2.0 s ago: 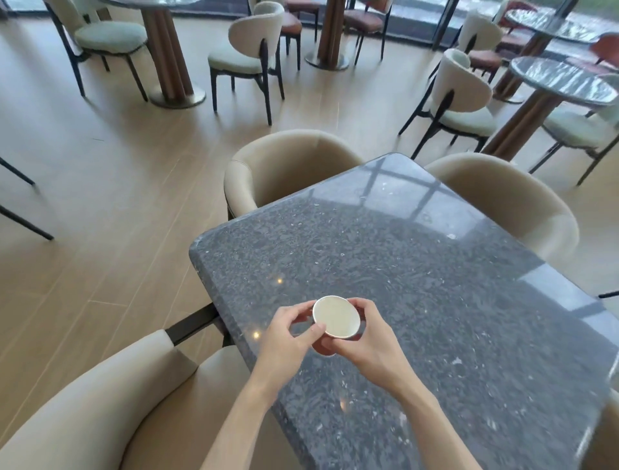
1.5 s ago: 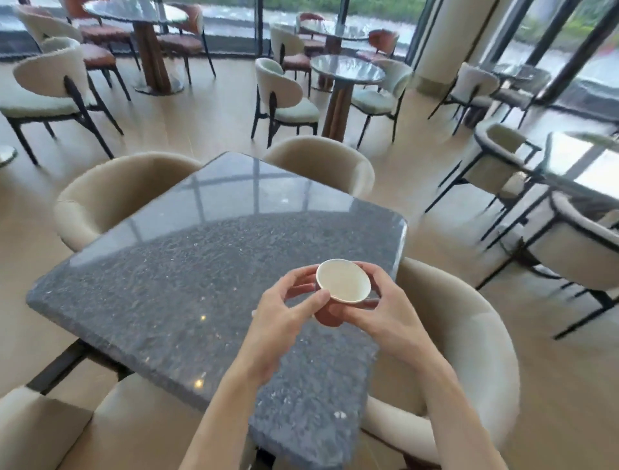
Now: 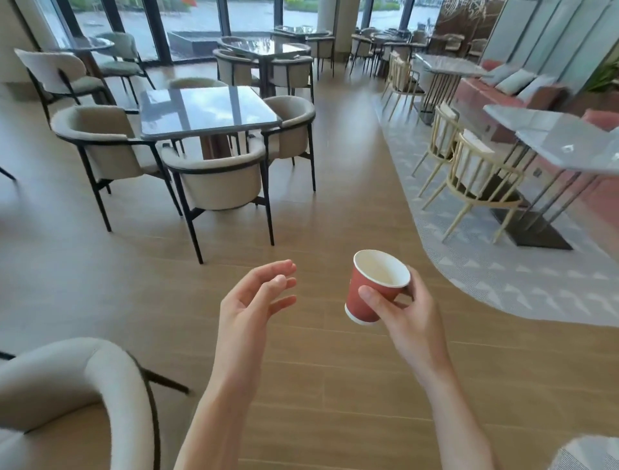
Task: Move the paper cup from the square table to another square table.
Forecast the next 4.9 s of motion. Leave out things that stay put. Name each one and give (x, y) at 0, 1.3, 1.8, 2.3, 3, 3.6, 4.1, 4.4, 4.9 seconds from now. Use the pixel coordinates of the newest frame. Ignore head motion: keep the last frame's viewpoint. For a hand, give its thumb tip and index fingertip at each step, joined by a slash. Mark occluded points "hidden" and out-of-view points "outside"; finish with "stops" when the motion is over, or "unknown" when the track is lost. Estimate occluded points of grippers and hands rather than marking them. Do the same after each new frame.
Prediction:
red paper cup with white inside: (374, 286) (393, 101) (395, 71) (406, 50) (393, 37) (390, 32) (395, 35) (396, 27) (391, 28)
left hand: (279, 281)/(295, 269) (365, 86)/(370, 84) (382, 62)/(387, 62) (395, 45)/(399, 44) (384, 33)/(386, 33) (378, 31)/(379, 31) (384, 30)/(385, 30) (384, 23)/(385, 24) (383, 25)/(384, 25)
right hand: (361, 292)/(378, 265) (386, 104)/(396, 98) (389, 70)/(399, 71) (402, 50)/(409, 50) (389, 37)/(395, 37) (387, 32)/(392, 31) (394, 34)/(396, 34) (393, 27)/(398, 26) (389, 27)/(393, 27)

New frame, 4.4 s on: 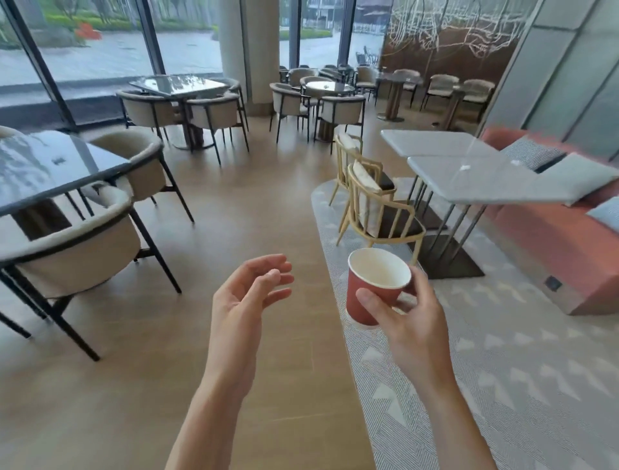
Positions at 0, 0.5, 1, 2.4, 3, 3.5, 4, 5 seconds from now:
red paper cup with white inside: (375, 285) (333, 176) (313, 118) (298, 72) (313, 66) (334, 65) (352, 59) (393, 55)
left hand: (274, 274)/(285, 263) (296, 168)/(300, 165) (284, 119)/(288, 115) (285, 68)/(287, 69) (302, 62)/(304, 62) (326, 63)/(328, 63) (347, 60)/(349, 60) (389, 55)/(390, 55)
right hand: (356, 296)/(388, 263) (325, 176)/(341, 167) (308, 119)/(317, 114) (295, 72)/(301, 70) (310, 65)/(317, 64) (331, 64)/(339, 64) (351, 59)/(357, 58) (391, 55)/(397, 53)

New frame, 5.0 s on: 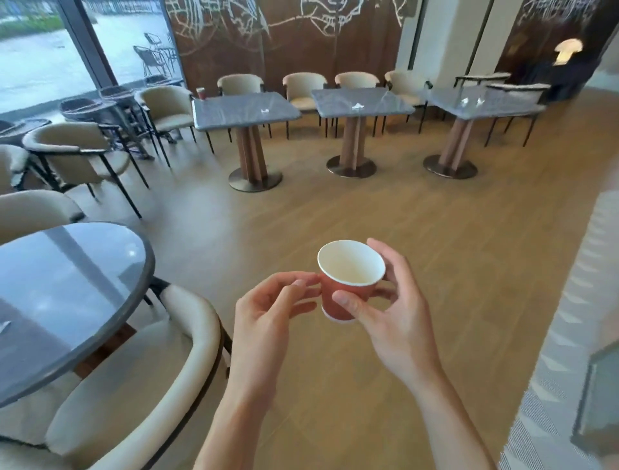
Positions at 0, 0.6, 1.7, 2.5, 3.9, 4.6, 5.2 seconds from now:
red paper cup with white inside: (348, 278) (304, 135) (254, 71) (204, 63) (147, 57) (171, 56) (193, 76)
left hand: (302, 280)/(322, 281) (286, 146)/(294, 142) (244, 80)/(248, 74) (196, 70)/(198, 67) (139, 56)/(141, 56) (165, 53)/(168, 53) (187, 71)/(189, 70)
right hand: (336, 296)/(368, 240) (298, 146)/(312, 124) (252, 78)/(255, 66) (203, 68)/(205, 60) (145, 60)/(150, 56) (168, 60)/(176, 55) (190, 79)/(198, 76)

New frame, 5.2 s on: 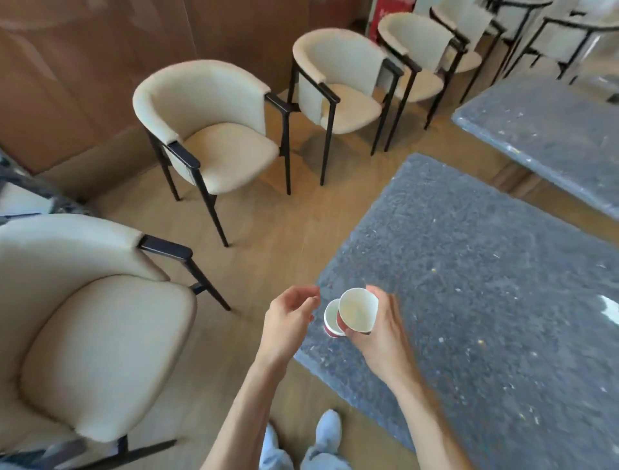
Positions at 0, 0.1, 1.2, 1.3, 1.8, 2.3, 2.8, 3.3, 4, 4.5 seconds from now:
red paper cup with white inside: (356, 312) (354, 309) (343, 316) (343, 316) (343, 316) hidden hidden hidden hidden hidden
left hand: (313, 301)/(321, 294) (320, 297)/(326, 291) (354, 272)/(359, 265) (377, 258)/(388, 251) outside unknown
right hand: (343, 328)/(366, 289) (345, 328)/(364, 289) (376, 297)/(391, 278) (408, 285)/(419, 270) outside unknown

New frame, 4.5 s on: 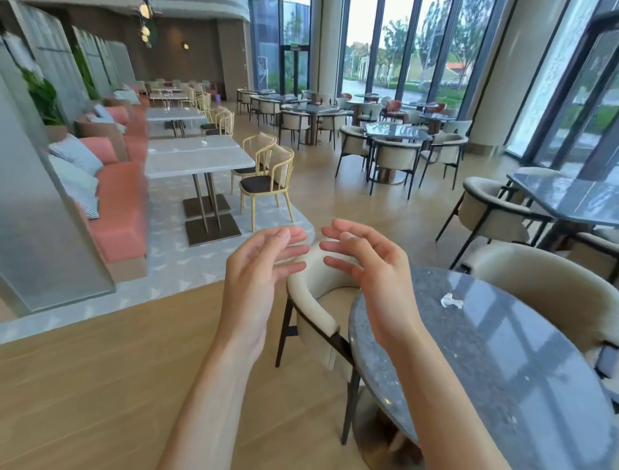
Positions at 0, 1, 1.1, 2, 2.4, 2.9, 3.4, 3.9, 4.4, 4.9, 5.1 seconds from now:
left hand: (281, 236)/(299, 237) (258, 132)/(263, 133) (260, 130)/(265, 132) (273, 121)/(276, 121) (301, 114)/(304, 114) (312, 115)/(315, 115) (326, 98)/(328, 99) (337, 83)/(339, 83) (337, 78)/(339, 78) (329, 76)/(331, 77) (324, 72)/(327, 73)
right hand: (346, 238)/(332, 227) (291, 138)/(289, 138) (291, 136)/(289, 136) (297, 127)/(297, 127) (320, 119)/(319, 117) (331, 118)/(330, 117) (342, 104)/(341, 102) (349, 83)/(348, 82) (346, 78)/(345, 77) (336, 77)/(336, 77) (332, 74)/(331, 73)

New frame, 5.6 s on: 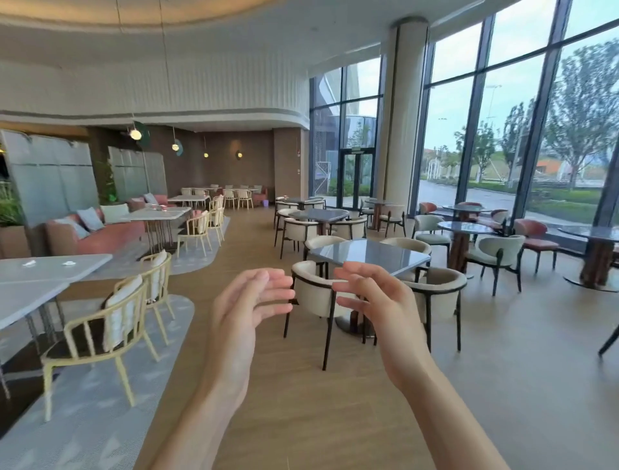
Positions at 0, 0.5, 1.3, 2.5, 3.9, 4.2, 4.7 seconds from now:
left hand: (258, 275)/(284, 277) (261, 213)/(272, 216) (252, 199)/(256, 200) (236, 188)/(238, 187) (242, 185)/(244, 185) (244, 185)/(246, 185) (249, 185)/(250, 185)
right hand: (349, 276)/(338, 268) (300, 216)/(297, 214) (275, 202)/(272, 200) (250, 188)/(248, 188) (251, 186)/(251, 185) (252, 185)/(251, 185) (257, 186)/(256, 185)

